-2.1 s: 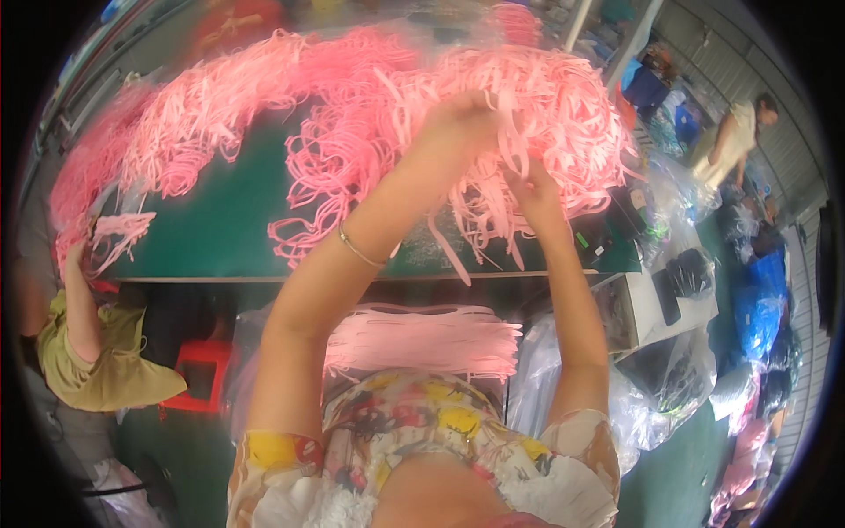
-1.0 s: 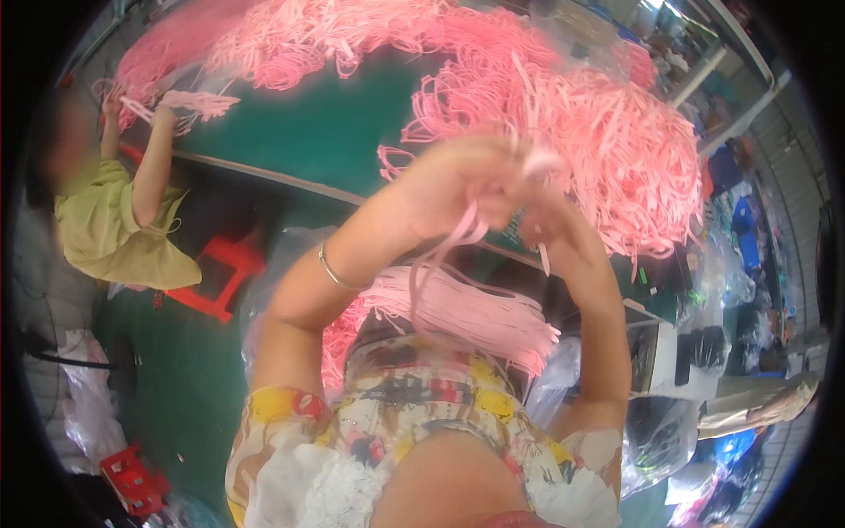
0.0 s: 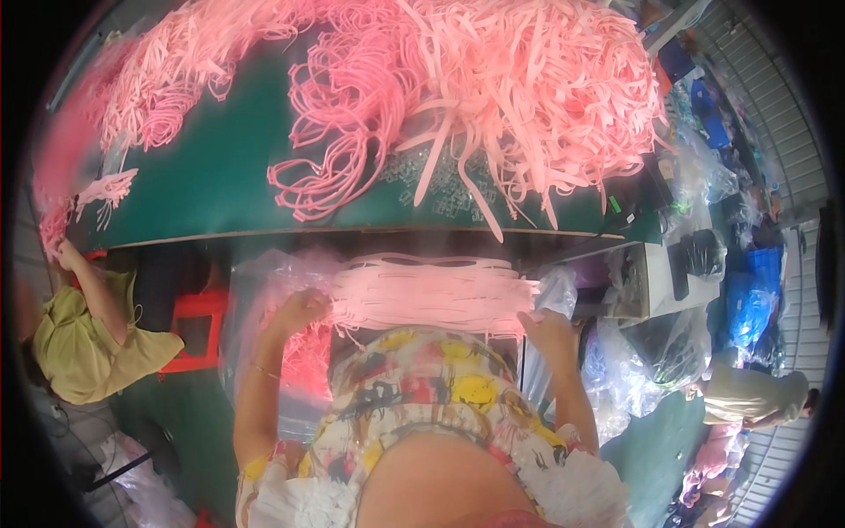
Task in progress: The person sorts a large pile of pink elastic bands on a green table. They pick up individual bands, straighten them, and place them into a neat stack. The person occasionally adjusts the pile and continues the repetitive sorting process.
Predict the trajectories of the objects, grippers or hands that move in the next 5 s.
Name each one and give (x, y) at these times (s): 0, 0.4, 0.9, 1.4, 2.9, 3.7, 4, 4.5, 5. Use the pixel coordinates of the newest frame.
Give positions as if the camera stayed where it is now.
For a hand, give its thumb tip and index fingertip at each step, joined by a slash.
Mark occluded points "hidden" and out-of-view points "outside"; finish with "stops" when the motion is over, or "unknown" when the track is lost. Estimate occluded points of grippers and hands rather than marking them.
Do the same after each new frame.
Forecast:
pink elastic band: hidden hidden hidden hidden hidden (578, 80) (593, 81) (554, 150) (422, 299)
left hand: (326, 310)/(324, 306) (362, 284)/(362, 267) (514, 180)/(518, 176) (543, 198)/(541, 198) (328, 295)/(321, 279) (521, 199)/(526, 199) (543, 28)/(564, 49) (449, 23)/(475, 17) (327, 299)/(330, 291)
right hand: (524, 316)/(541, 316) (531, 118)/(539, 110) (571, 160)/(562, 160) (549, 228)/(550, 214) (525, 235)/(530, 232) (586, 38)/(576, 39) (633, 92)/(622, 84) (639, 252)/(634, 239) (507, 318)/(511, 309)

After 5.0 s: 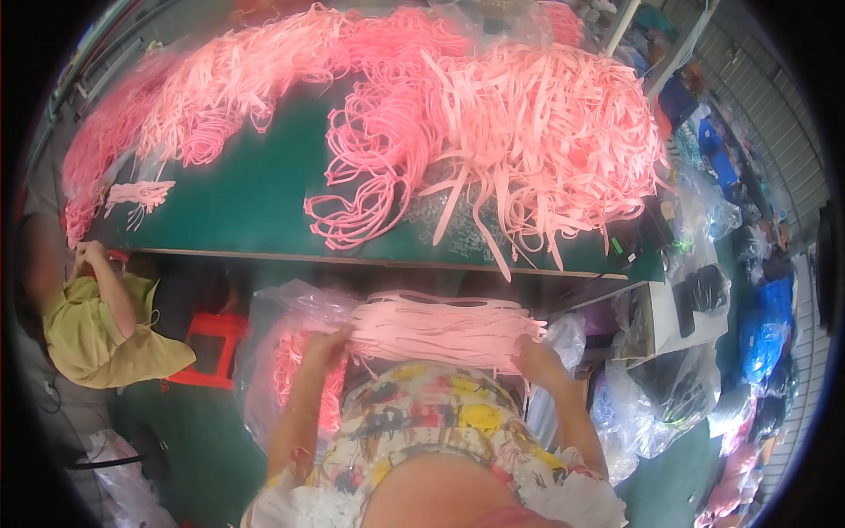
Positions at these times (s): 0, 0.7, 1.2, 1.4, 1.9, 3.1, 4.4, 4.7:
pink elastic band: hidden hidden (591, 87) (609, 93) (603, 117) (496, 304) hidden hidden
pink elastic band: hidden hidden hidden hidden hidden hidden (530, 147) (509, 166)
left hand: (346, 330)/(349, 324) (370, 293)/(373, 285) (501, 200)/(509, 193) (544, 149)/(547, 136) (538, 107)/(534, 85) (373, 333)/(385, 326) (525, 201)/(535, 199) (544, 204)/(553, 203)
right hand: (516, 356)/(520, 348) (469, 114)/(473, 123) (601, 63)/(586, 63) (634, 78)/(620, 83) (670, 141)/(660, 137) (613, 277)/(588, 271) (562, 183)/(563, 168) (556, 232)/(553, 214)

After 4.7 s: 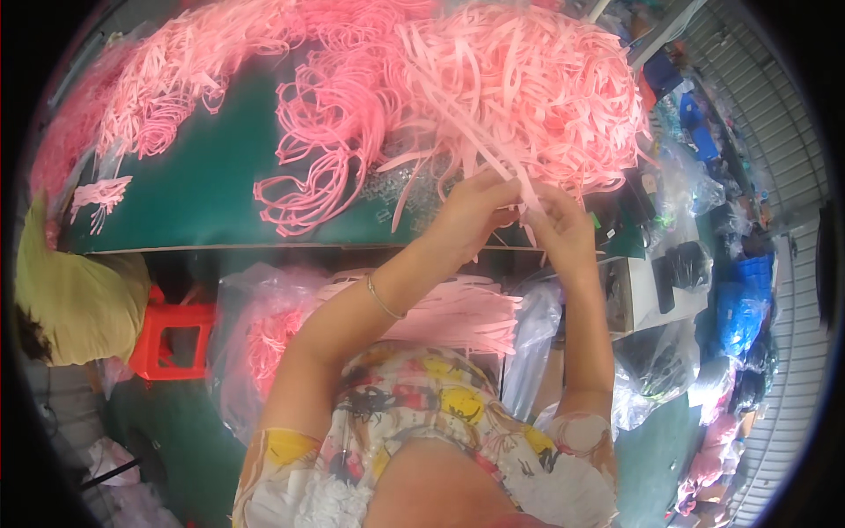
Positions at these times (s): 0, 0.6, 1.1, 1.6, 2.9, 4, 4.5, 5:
pink elastic band: (478, 136) (502, 184) (438, 291) hidden hidden hidden hidden hidden
pink elastic band: hidden hidden hidden hidden (462, 103) (567, 77) (548, 156) (421, 321)
left hand: (517, 179)/(527, 177) (484, 266)/(495, 263) (330, 314)/(335, 311) (307, 312)/(302, 297) (269, 162)/(258, 163) (497, 115)/(516, 109) (459, 181)/(481, 149) (323, 327)/(324, 326)
right hand: (530, 209)/(527, 189) (534, 97)/(513, 89) (566, 259)/(554, 252) (527, 249)/(532, 243) (458, 63)/(458, 64) (643, 66)/(637, 44) (644, 150)/(638, 130) (543, 316)/(534, 319)

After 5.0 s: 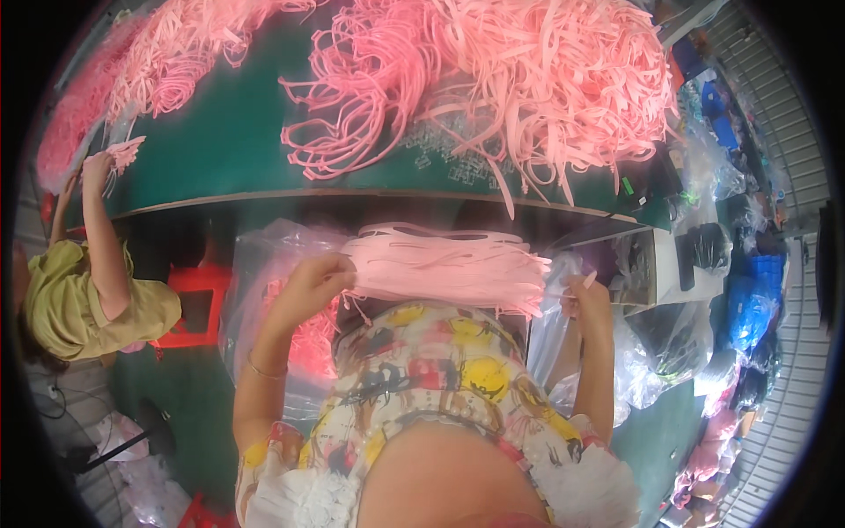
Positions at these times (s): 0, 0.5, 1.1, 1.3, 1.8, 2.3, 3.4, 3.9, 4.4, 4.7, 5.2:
pink elastic band: (456, 275) (445, 259) hidden hidden hidden hidden hidden hidden hidden hidden hidden
pink elastic band: hidden hidden (549, 121) (578, 110) (646, 111) (677, 108) hidden hidden hidden hidden hidden
pink elastic band: hidden hidden hidden hidden hidden hidden hidden (518, 68) (560, 71) (591, 85) (605, 125)
left hand: (353, 278)/(353, 277) (344, 275)/(341, 260) (353, 252)/(353, 235) (448, 206)/(455, 183) (601, 146)/(604, 129) (601, 69)/(611, 60) (350, 281)/(352, 248) (446, 231)/(455, 207) (497, 130)/(497, 121) (542, 110)/(544, 109) (559, 58)/(566, 56)
right hand: (575, 278)/(566, 281) (548, 263)/(565, 273) (562, 111)/(556, 100) (599, 95)/(592, 79) (683, 90)/(679, 72) (746, 170)/(749, 151) (533, 185)/(533, 181) (549, 99)/(543, 97) (595, 89)/(597, 81) (638, 97)/(633, 91) (644, 204)/(648, 171)

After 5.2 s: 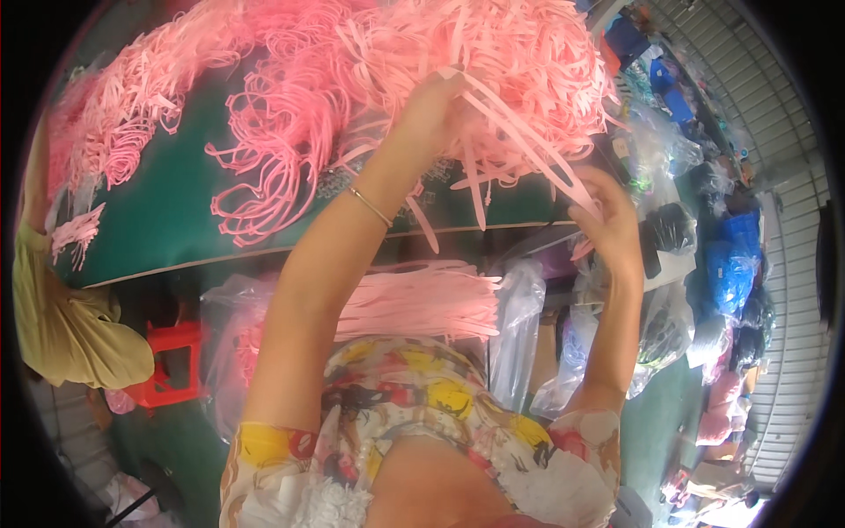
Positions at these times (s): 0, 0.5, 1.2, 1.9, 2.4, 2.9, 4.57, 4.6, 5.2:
pink elastic band: (520, 136) (534, 133) (366, 306) hidden hidden hidden hidden hidden hidden
pink elastic band: hidden hidden hidden hidden (386, 144) (449, 88) (654, 149) (651, 156) (462, 276)
left hand: (464, 75)/(473, 70) (415, 48)/(417, 23) (254, 297)/(255, 286) (319, 259)/(316, 239) (362, 180)/(369, 162) (386, 136)/(388, 120) (516, 98)/(554, 78) (506, 104)/(548, 83) (338, 296)/(342, 273)
right hand: (575, 211)/(575, 174) (629, 232)/(625, 215) (487, 288)/(485, 297) (471, 245)/(471, 239) (419, 134)/(411, 125) (508, 46)/(504, 38) (769, 213)/(766, 218) (765, 221)/(761, 226) (608, 273)/(602, 244)

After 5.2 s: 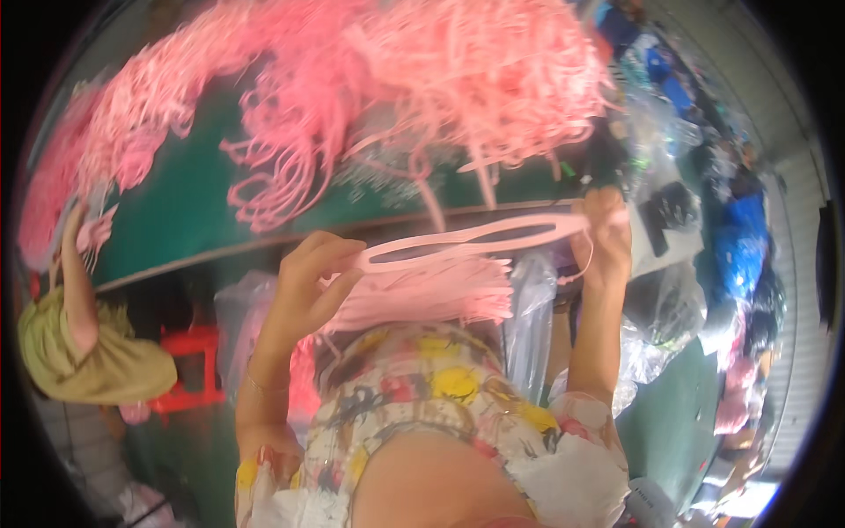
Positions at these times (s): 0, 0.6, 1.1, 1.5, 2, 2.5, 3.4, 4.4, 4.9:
pink elastic band: (473, 240) (402, 293) hidden hidden hidden hidden hidden hidden hidden
pink elastic band: hidden hidden (426, 160) (420, 118) (442, 79) (487, 4) (543, 63) (386, 275) hidden
left hand: (354, 271)/(357, 248) (309, 318)/(308, 300) (370, 241)/(370, 218) (408, 165)/(414, 139) (435, 186)/(444, 168) (436, 173)/(435, 163) outside/(489, 1) (289, 285)/(293, 276) (276, 305)/(268, 296)
right hand: (611, 229)/(603, 204) (517, 315)/(506, 292) (426, 125)/(436, 133) (426, 68)/(432, 79) (435, 37)/(442, 40) outside (581, 108)/(574, 69) (497, 276)/(486, 259) (458, 151)/(452, 131)

